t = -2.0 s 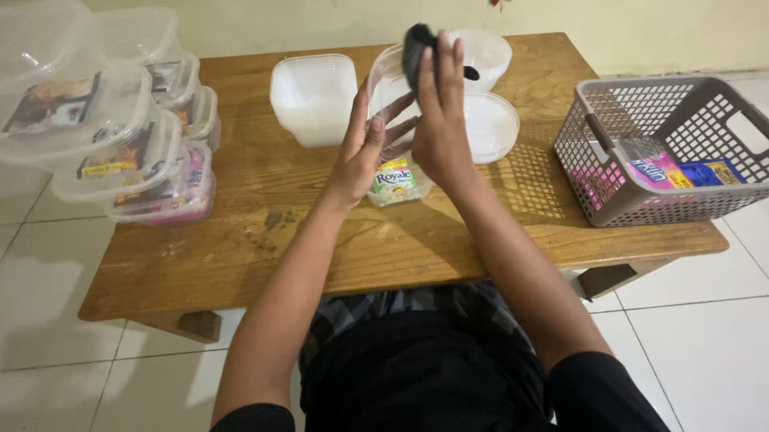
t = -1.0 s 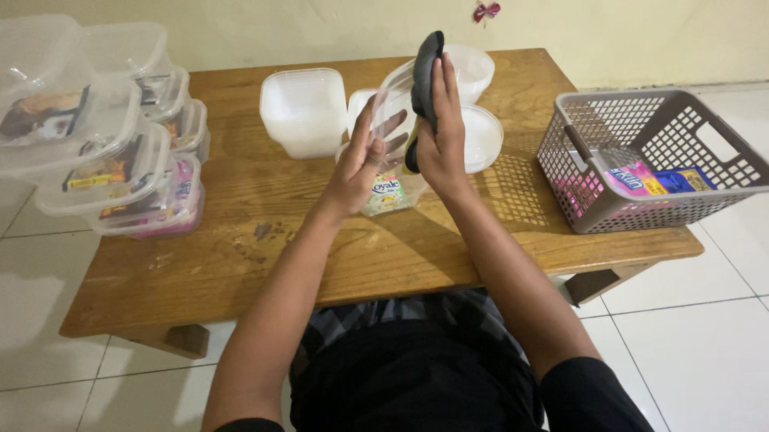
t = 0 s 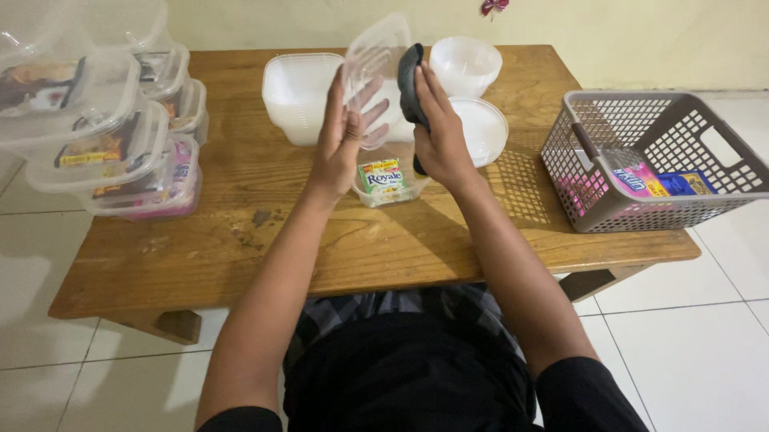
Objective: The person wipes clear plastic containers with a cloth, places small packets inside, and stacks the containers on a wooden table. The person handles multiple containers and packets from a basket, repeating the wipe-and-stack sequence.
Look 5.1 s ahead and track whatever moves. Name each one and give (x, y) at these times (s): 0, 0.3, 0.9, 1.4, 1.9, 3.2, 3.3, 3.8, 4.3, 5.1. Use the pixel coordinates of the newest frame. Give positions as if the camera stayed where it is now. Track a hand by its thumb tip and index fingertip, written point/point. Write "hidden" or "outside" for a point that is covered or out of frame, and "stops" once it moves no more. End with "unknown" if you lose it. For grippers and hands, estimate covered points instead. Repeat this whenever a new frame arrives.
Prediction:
grey and yellow cloth: (412, 91) (413, 99) (491, 193) (496, 206) stops
clear square plastic lid: (376, 79) (355, 69) (374, 72) (390, 130) (391, 167) (395, 160) (397, 159) (402, 163) (403, 165) (405, 130)
clear container with Royale packet: (388, 178) (388, 178) (388, 178) (388, 178) (388, 178) (395, 165) (397, 163) (402, 166) (404, 168) (403, 136)
left hand: (356, 114)/(345, 61) (351, 105)/(316, 62) (349, 100)/(353, 68) (369, 138)/(391, 113) (338, 164)/(377, 148) (395, 153)/(383, 105) (394, 153)/(385, 110) (393, 141)/(390, 115) (395, 136)/(391, 108) (404, 152)/(366, 85)
right hand: (429, 129)/(418, 68) (434, 130)/(414, 79) (513, 208)/(482, 173) (466, 97)/(447, 103) (429, 145)/(423, 135) (421, 138)/(419, 94) (420, 140)/(419, 97) (419, 139)/(415, 105) (421, 138)/(415, 103) (425, 128)/(442, 76)

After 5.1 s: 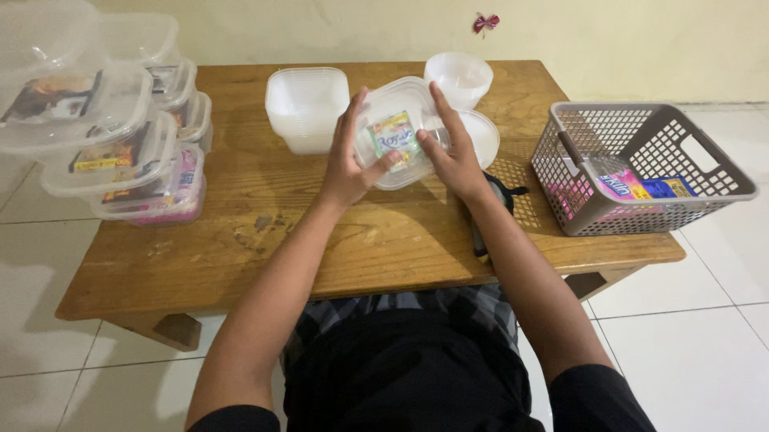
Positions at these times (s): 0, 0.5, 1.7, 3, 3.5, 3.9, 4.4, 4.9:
clear square plastic lid: (400, 132) (397, 123) (279, 12) outside outside stops
clear container with Royale packet: (398, 139) (394, 132) (282, 35) (107, 14) (96, 18) stops
left hand: (399, 156)/(362, 94) (394, 169)/(348, 83) (255, 88)/(194, 17) (69, 108)/outside (79, 107)/(12, 73) (86, 107)/outside (176, 191)/(140, 146) (335, 195)/(337, 161)
right hand: (419, 134)/(434, 86) (407, 171)/(438, 83) (302, 76)/(336, 34) (129, 36)/outside (140, 37)/outside (156, 49)/outside (264, 108)/(258, 89) (337, 121)/(336, 113)

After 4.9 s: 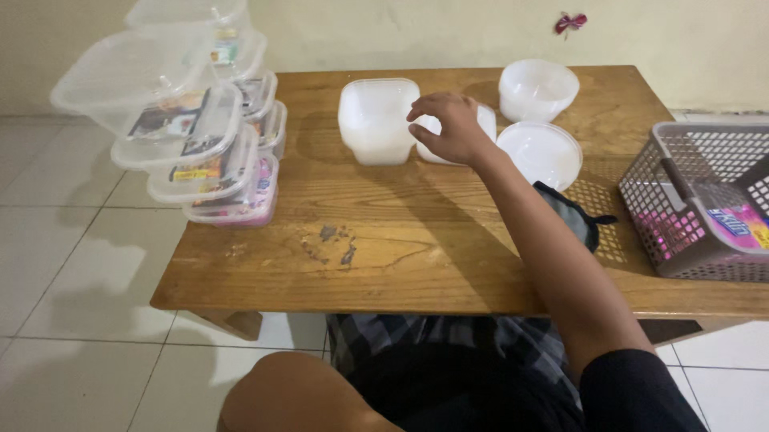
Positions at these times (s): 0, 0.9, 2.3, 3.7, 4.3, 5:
grey and yellow cloth: (570, 220) (570, 220) (570, 220) (555, 217) (477, 171) (453, 196)
empty clear square container: (379, 112) (385, 105) (389, 99) (476, 176) (468, 175) (473, 170)
left hand: (426, 223)/(430, 186) (437, 151)/(438, 139) (365, 116)/(342, 88) (437, 151)/(444, 125) (427, 154)/(440, 135) (428, 156)/(439, 135)
right hand: (415, 132)/(414, 124) (420, 146)/(421, 112) (419, 138)/(429, 99) (548, 244)/(551, 190) (488, 192)/(476, 149) (461, 204)/(439, 172)

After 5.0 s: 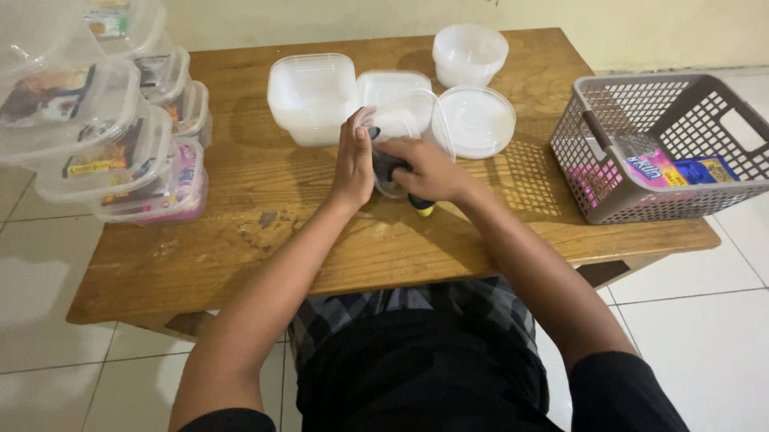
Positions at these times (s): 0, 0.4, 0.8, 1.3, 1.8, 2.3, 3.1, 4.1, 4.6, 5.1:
grey and yellow cloth: (392, 169) (401, 164) (392, 166) (393, 175) (391, 137) (387, 172) (385, 141) (385, 131) (386, 171) (390, 134)
right hand: (399, 177)/(374, 146) (417, 169)/(390, 148) (392, 174)/(377, 128) (403, 183)/(379, 156) (412, 162)/(391, 127) (404, 174)/(374, 150) (410, 163)/(381, 134) (407, 159)/(387, 128) (409, 176)/(382, 160) (416, 156)/(392, 126)

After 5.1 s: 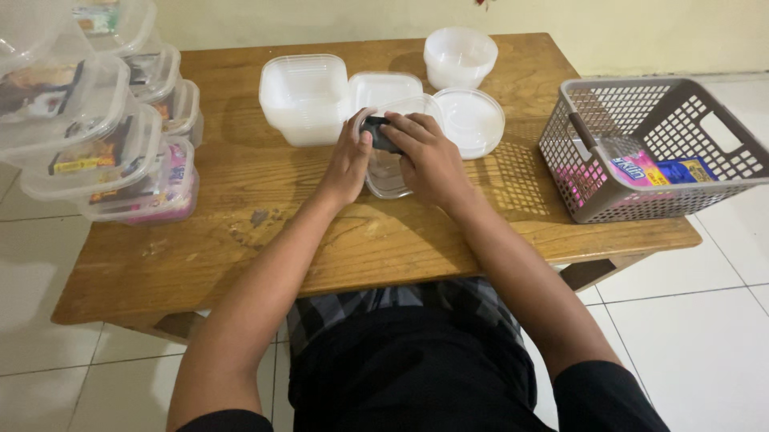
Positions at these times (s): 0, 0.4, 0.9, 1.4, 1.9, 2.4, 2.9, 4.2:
grey and yellow cloth: (382, 134) (386, 165) (383, 156) (397, 122) (414, 166) (414, 167) (408, 158) (401, 131)
left hand: (366, 131)/(371, 106) (387, 155)/(358, 99) (401, 190)/(366, 101) (392, 189)/(372, 97) (402, 191)/(383, 102) (396, 195)/(390, 109) (396, 193)/(388, 108) (397, 189)/(383, 101)
right hand: (407, 157)/(383, 127) (399, 172)/(380, 155) (411, 167)/(380, 141) (416, 142)/(396, 126) (417, 164)/(404, 157) (421, 164)/(395, 151) (418, 162)/(393, 141) (417, 151)/(395, 135)

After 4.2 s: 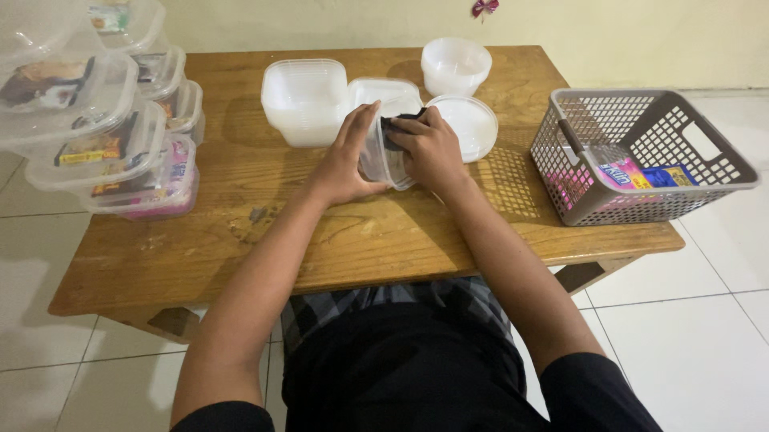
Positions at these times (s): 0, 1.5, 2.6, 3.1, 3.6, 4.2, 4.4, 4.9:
grey and yellow cloth: (395, 132) (408, 159) (403, 133) (410, 160) (407, 159) (408, 168) (408, 168) (415, 137)
left hand: (391, 188)/(378, 102) (390, 196)/(392, 116) stops
right hand: (410, 151)/(389, 136) (411, 161)/(394, 138) (410, 150)/(395, 127) (410, 163)/(404, 147) (405, 161)/(395, 141) (412, 173)/(394, 162) (410, 171)/(395, 155) (414, 150)/(412, 123)

